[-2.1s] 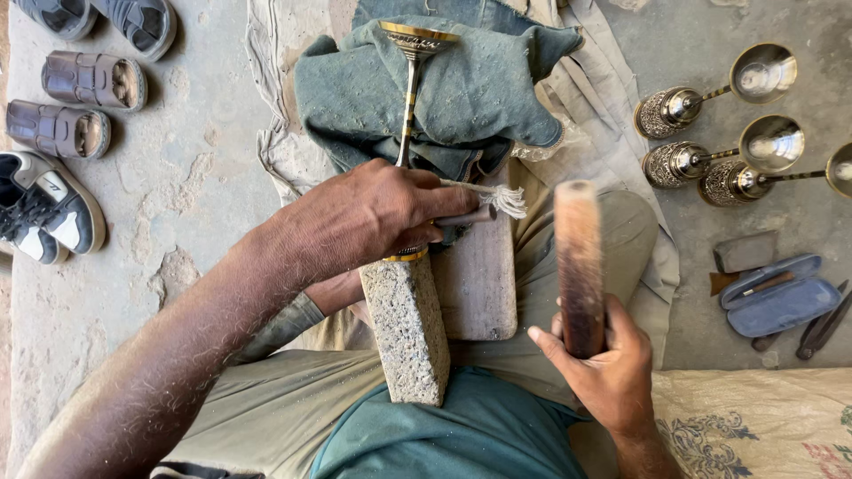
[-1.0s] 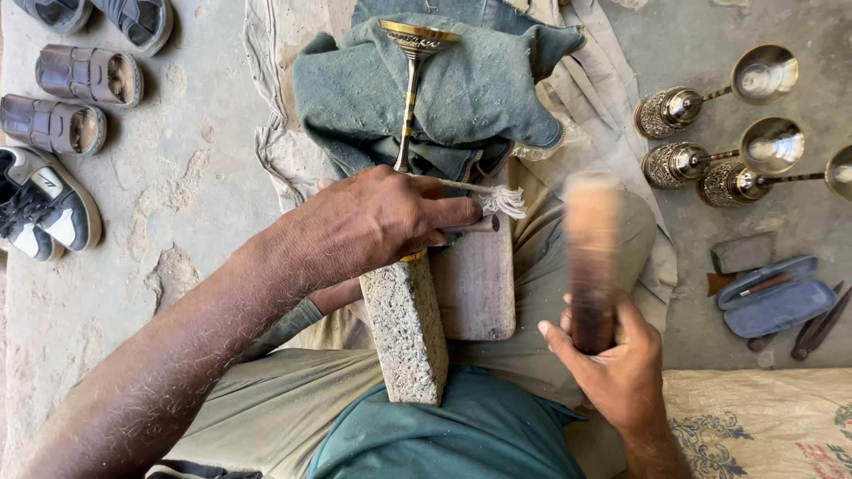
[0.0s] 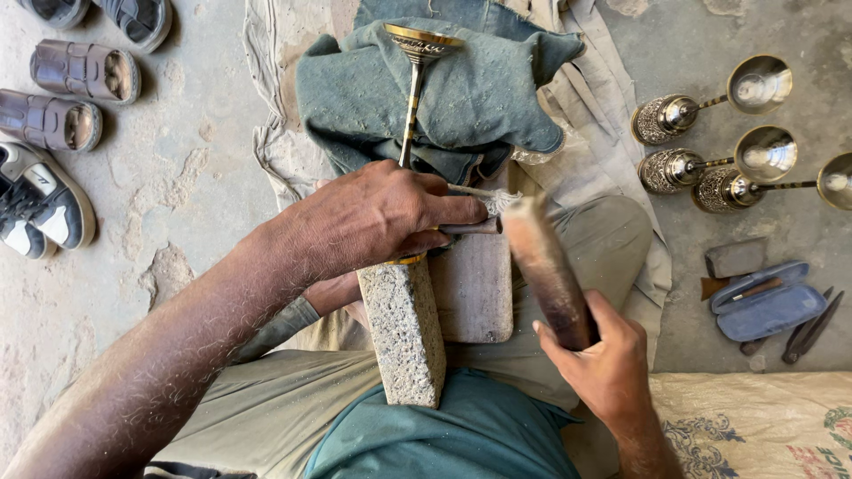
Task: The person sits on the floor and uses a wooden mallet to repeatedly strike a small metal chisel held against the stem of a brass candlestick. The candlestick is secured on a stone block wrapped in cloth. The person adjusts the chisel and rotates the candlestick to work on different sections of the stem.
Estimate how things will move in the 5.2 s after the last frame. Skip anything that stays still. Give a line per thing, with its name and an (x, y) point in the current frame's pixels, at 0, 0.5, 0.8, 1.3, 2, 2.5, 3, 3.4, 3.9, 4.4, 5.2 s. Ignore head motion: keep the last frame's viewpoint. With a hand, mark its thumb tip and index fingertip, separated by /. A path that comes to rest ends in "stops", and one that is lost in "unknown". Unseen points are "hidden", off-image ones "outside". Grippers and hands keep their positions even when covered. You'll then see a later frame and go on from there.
wooden mallet: (549, 277) (615, 276) (600, 278) (552, 275) (718, 303) (624, 258) (768, 228) (590, 206) (634, 215) (759, 217) (791, 279)
small metal chisel: (466, 228) (467, 231) (470, 231) (466, 234) (463, 223) (414, 196) (420, 203) (439, 203) (422, 206) (424, 205) (413, 204)
left hand: (445, 246)/(487, 211) (441, 247)/(487, 212) (440, 252)/(489, 215) (442, 235)/(483, 221) (444, 243)/(477, 207) (422, 232)/(416, 199) (414, 234)/(417, 188) (434, 230)/(450, 189) (409, 237)/(417, 193) (414, 242)/(425, 195) (401, 241)/(427, 191)
right hand: (538, 328)/(562, 320) (551, 315)/(574, 311) (550, 326)/(573, 313) (544, 328)/(569, 323) (595, 319)/(623, 302) (580, 311)/(600, 285) (606, 268)/(633, 244) (634, 278)/(646, 221) (607, 296)/(622, 275) (611, 279)/(642, 258) (625, 295)/(659, 286)

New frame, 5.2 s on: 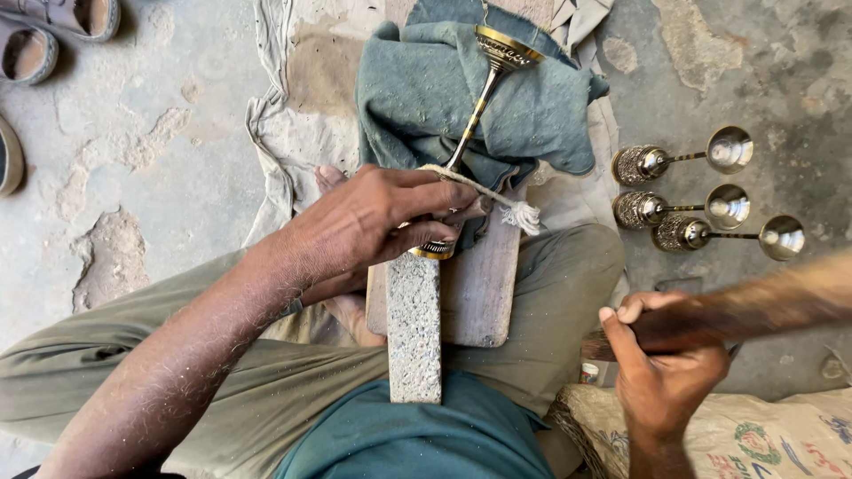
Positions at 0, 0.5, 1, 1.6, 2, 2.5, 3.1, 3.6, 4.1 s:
wooden mallet: (732, 313) (631, 260) (703, 432) (626, 388) (632, 374) (624, 373) (737, 286) (643, 246) (608, 245)
small metal chisel: (465, 213) (461, 244) (378, 193) (395, 216) (403, 217) (367, 203) (463, 186) (483, 195) (475, 181)
engraved brass candlestick: (461, 149) (447, 159) (427, 166) (463, 158) (471, 161) (472, 159) (471, 152) stops
left hand: (451, 245)/(476, 203) (449, 266)/(479, 233) (382, 227)/(391, 197) (438, 252)/(398, 175) (459, 259)/(393, 190) (400, 221)/(383, 175) (464, 218)/(467, 181) (464, 221)/(504, 178) (465, 217)/(492, 174)
right hand: (604, 314)/(635, 309) (620, 310)/(639, 284) (556, 351)/(583, 355) (505, 329)/(518, 326) (509, 324)/(523, 319) (503, 322)/(519, 318) (597, 341)/(638, 302) (601, 318)/(639, 293) (599, 311)/(641, 287)

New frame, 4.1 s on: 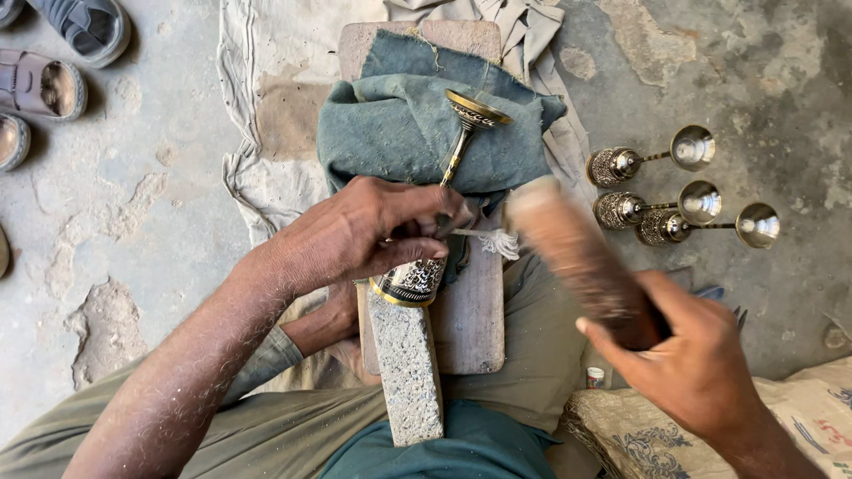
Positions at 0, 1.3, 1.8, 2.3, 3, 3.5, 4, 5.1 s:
wooden mallet: (586, 263) (570, 269) (582, 256) (717, 233) (588, 194) (595, 182) (572, 219) (715, 160)
small metal chisel: (450, 224) (451, 232) (453, 236) (433, 219) (430, 210) stops
left hand: (444, 259)/(465, 215) (442, 262)/(469, 212) (440, 264)/(471, 216) (439, 246)/(446, 209) (439, 247)/(411, 227) (438, 246)/(418, 222) (434, 245)/(431, 206) (436, 244)/(413, 225)
right hand: (585, 328)/(622, 301) (603, 337)/(631, 311) (600, 324)/(634, 289) (614, 322)/(640, 306) (633, 277)/(661, 201) (615, 263)/(639, 186) (626, 274)/(616, 205) (629, 263)/(660, 207)

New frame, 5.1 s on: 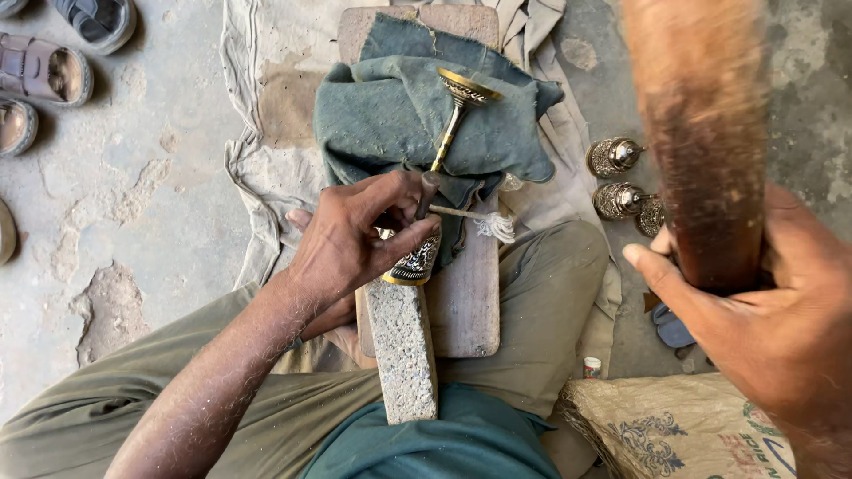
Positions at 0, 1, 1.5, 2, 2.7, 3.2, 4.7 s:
wooden mallet: (706, 140) (499, 198) (473, 199) (614, 297) (586, 315) (653, 361) (576, 327)
small metal chisel: (426, 196) (346, 234) (400, 253) (434, 245) (469, 271) (478, 264) (470, 268)
engraved brass candlestick: (435, 169) (431, 177) (440, 186) (431, 183) (436, 173) (446, 174) (434, 172)
left hand: (430, 230)/(408, 211) (355, 254)/(355, 231) (386, 282)/(390, 251) (425, 277)/(441, 241) (457, 263)/(504, 257) (453, 270)/(501, 252) (451, 274)/(501, 252)
right hand: (621, 245)/(652, 189) (491, 277)/(505, 239) (458, 269)/(457, 213) (501, 303)/(528, 276) (562, 362)/(589, 348) (544, 378)/(569, 359) (563, 377)/(590, 363)

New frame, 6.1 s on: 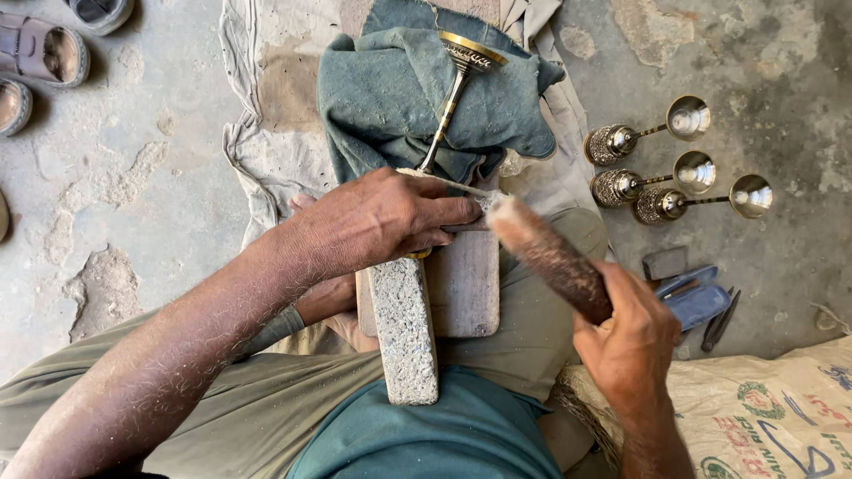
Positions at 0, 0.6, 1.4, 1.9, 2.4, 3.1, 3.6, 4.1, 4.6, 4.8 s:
wooden mallet: (551, 259) (550, 262) (596, 261) (556, 269) (546, 284) (600, 281) (561, 246) (532, 247) (539, 239) (539, 234)
small metal chisel: (466, 226) (462, 231) (464, 237) (461, 240) (461, 244) (442, 220) (442, 204) (445, 214) stops
left hand: (448, 247)/(476, 214) (445, 249)/(479, 216) (437, 253)/(483, 221) (440, 251)/(481, 224) (443, 246)/(478, 228) (440, 243)/(434, 218) (436, 238)/(446, 200) (436, 241)/(453, 204) stops
right hand: (574, 309)/(583, 274) (570, 305)/(581, 268) (567, 300)/(580, 277) (567, 312)/(579, 284) (534, 331)/(558, 327) (554, 303)/(576, 271) (592, 308)/(611, 263) (587, 302)/(590, 257) (578, 287)/(594, 244) (579, 288)/(591, 245)

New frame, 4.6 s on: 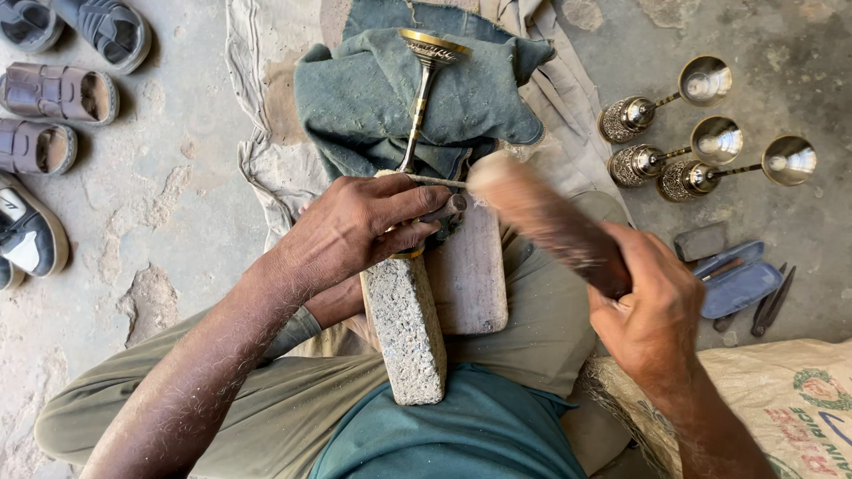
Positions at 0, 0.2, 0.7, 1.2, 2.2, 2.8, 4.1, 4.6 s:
wooden mallet: (551, 226) (550, 221) (620, 213) (646, 239) (628, 298) (558, 291) (558, 289) (599, 301)
small metal chisel: (445, 209) (445, 208) (448, 214) (449, 213) (468, 225) (479, 243) stops
left hand: (433, 235)/(449, 193) (433, 235)/(451, 194) (436, 236)/(454, 198) (434, 237)/(452, 199) (454, 247)/(481, 219) (450, 226)/(490, 228) (451, 227)/(495, 225) (452, 227)/(497, 227)
right hand: (597, 276)/(610, 227) (599, 276)/(607, 229) (583, 269)/(608, 245) (588, 280)/(616, 254) (546, 320)/(567, 311) (527, 341)/(549, 325) (532, 331)/(552, 321) (540, 321)/(558, 327)

